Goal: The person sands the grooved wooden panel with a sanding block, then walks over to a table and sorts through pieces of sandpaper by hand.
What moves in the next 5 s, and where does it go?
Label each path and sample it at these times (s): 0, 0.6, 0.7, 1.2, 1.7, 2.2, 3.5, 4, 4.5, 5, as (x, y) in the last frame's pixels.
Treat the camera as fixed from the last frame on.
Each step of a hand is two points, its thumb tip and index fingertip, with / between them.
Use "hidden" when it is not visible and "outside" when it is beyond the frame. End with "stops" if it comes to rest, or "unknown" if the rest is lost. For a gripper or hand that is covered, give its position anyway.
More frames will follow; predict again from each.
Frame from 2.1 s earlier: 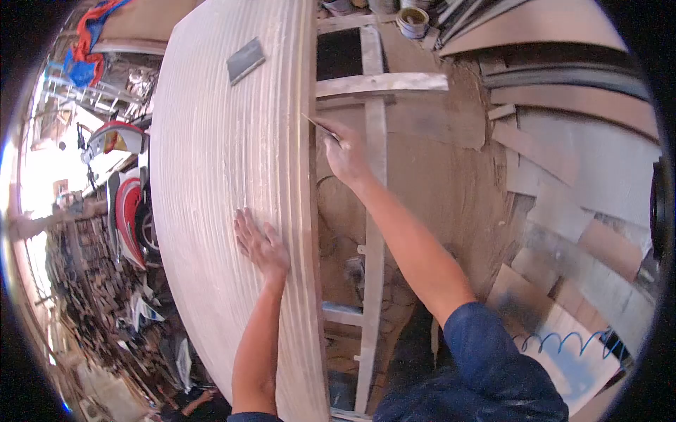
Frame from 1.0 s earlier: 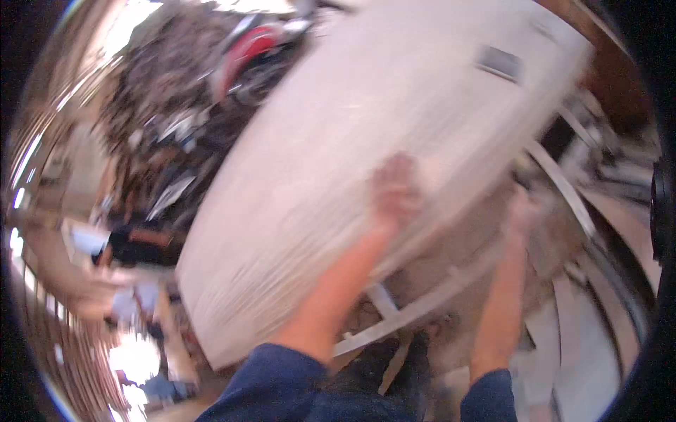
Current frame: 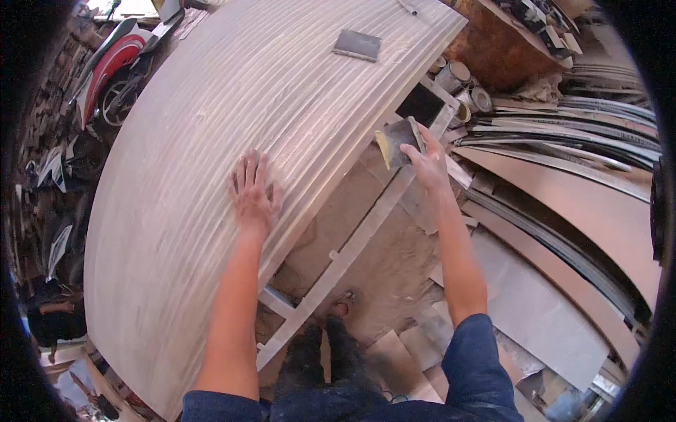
dark metal scraper with yellow putty: (399, 142) (325, 276) (329, 287) (341, 304) (436, 228) (438, 98) (344, 229) (332, 235) (322, 282) (320, 222)
right hand: (404, 145)/(410, 125) (329, 282)/(330, 261) (332, 296)/(329, 279) (343, 314)/(340, 298) (433, 244)/(427, 237) (438, 103)/(438, 100) (341, 235)/(348, 231) (324, 244)/(332, 240) (318, 288)/(326, 280) (306, 240)/(323, 227)

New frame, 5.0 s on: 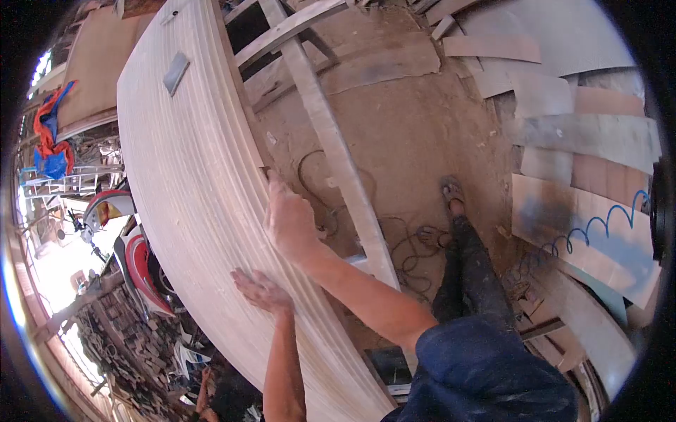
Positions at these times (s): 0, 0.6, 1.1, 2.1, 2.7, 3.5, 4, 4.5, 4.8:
dark metal scraper with yellow putty: (268, 179) (283, 200) (335, 211) (281, 197) (299, 220) (287, 176) (309, 234) (276, 186) (285, 210)
right hand: (275, 203)/(279, 178) (288, 230)/(288, 200) (340, 218)/(339, 202) (294, 211)/(272, 188) (313, 229)/(288, 201) (295, 183)/(280, 168) (325, 237)/(303, 229) (290, 203)/(267, 179) (306, 237)/(289, 212)

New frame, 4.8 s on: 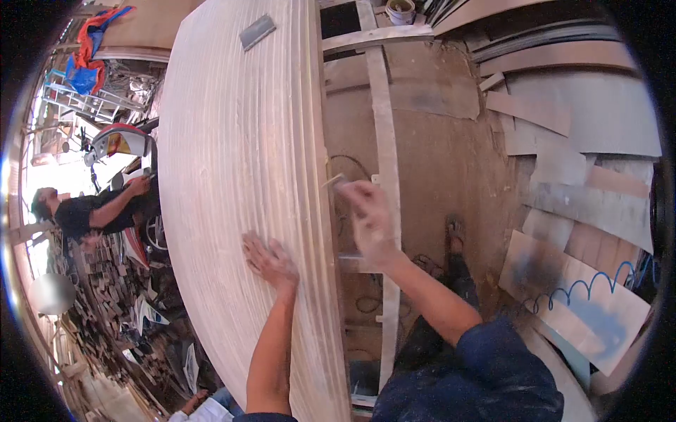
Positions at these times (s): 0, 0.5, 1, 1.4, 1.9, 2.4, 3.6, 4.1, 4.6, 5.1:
dark metal scraper with yellow putty: (338, 186) (335, 195) (354, 227) (312, 135) (348, 186) (344, 178) (345, 222) (344, 118) (351, 227) (333, 77)
right hand: (347, 216)/(343, 188) (342, 196)/(335, 195) (360, 226)/(357, 219) (323, 136)/(316, 132) (350, 196)/(340, 187) (350, 180)/(338, 168) (351, 232)/(339, 215) (351, 131)/(342, 119) (360, 235)/(343, 223) (339, 82)/(329, 71)

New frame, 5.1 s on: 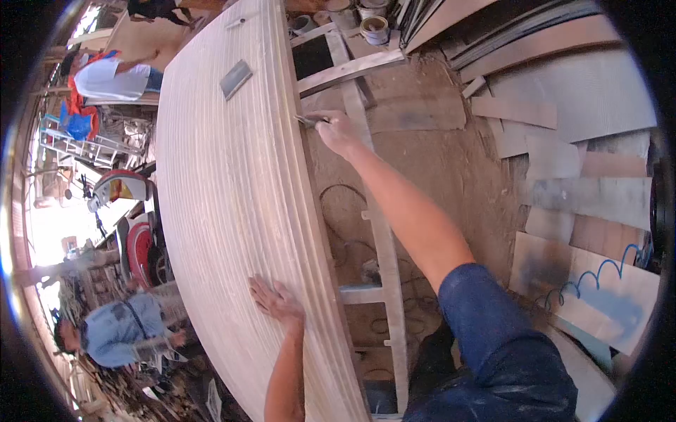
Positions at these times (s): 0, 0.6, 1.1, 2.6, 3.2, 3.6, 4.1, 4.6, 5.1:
dark metal scraper with yellow putty: (311, 121) (338, 241) (340, 216) (342, 290) (332, 275) (342, 294) (337, 273) (331, 292) (338, 311)
right hand: (316, 125)/(305, 115) (344, 249)/(330, 240) (349, 222)/(336, 208) (346, 299)/(348, 280) (336, 290)/(340, 271) (345, 303)/(347, 283) (337, 286)/(341, 267) (335, 307)/(337, 287) (343, 323)/(344, 302)

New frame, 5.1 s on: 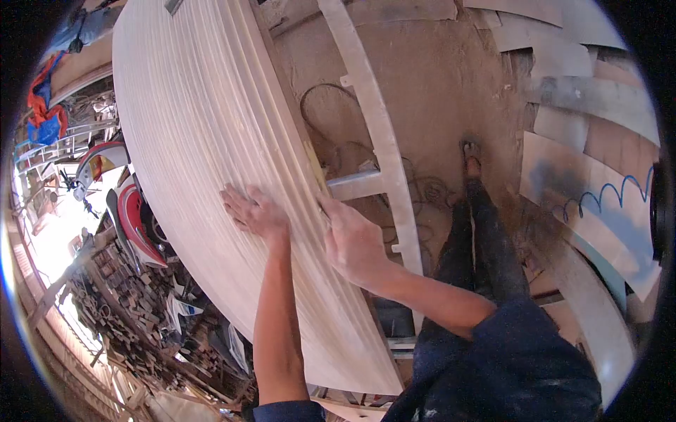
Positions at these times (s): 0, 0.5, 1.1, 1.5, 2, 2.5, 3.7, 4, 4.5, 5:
dark metal scraper with yellow putty: (324, 207) (347, 213) (320, 140) (333, 182) (348, 228) (311, 124) (321, 113) (347, 230) (397, 267) (452, 283)
left hand: (250, 188)/(228, 187) (250, 186)/(229, 186) (251, 188)/(228, 187) (249, 186)/(226, 185) (249, 187)/(227, 185) (250, 186)/(228, 186) (249, 187)/(228, 187) (250, 186)/(227, 184) (249, 187)/(226, 188) (393, 353)/(379, 348)
right hand: (333, 223)/(330, 193) (352, 231)/(349, 199) (329, 144)/(310, 132) (347, 185)/(324, 171) (359, 233)/(339, 217) (328, 133)/(307, 116) (335, 123)/(315, 109) (362, 237)/(338, 223) (400, 276)/(392, 263) (455, 284)/(448, 275)

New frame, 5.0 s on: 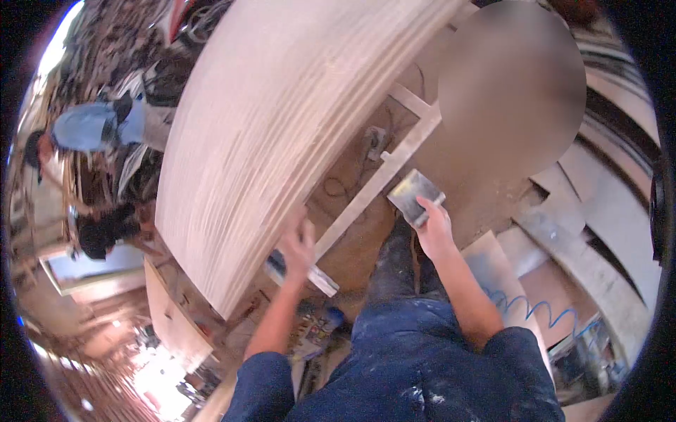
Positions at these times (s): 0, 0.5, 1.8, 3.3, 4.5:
dark metal scraper with yellow putty: (416, 197) (473, 234) (621, 138) hidden hidden
left hand: (308, 225)/(302, 210) (372, 266)/(369, 250) outside unknown
right hand: (421, 197)/(416, 192) (476, 236)/(477, 226) (627, 141)/(622, 141) unknown

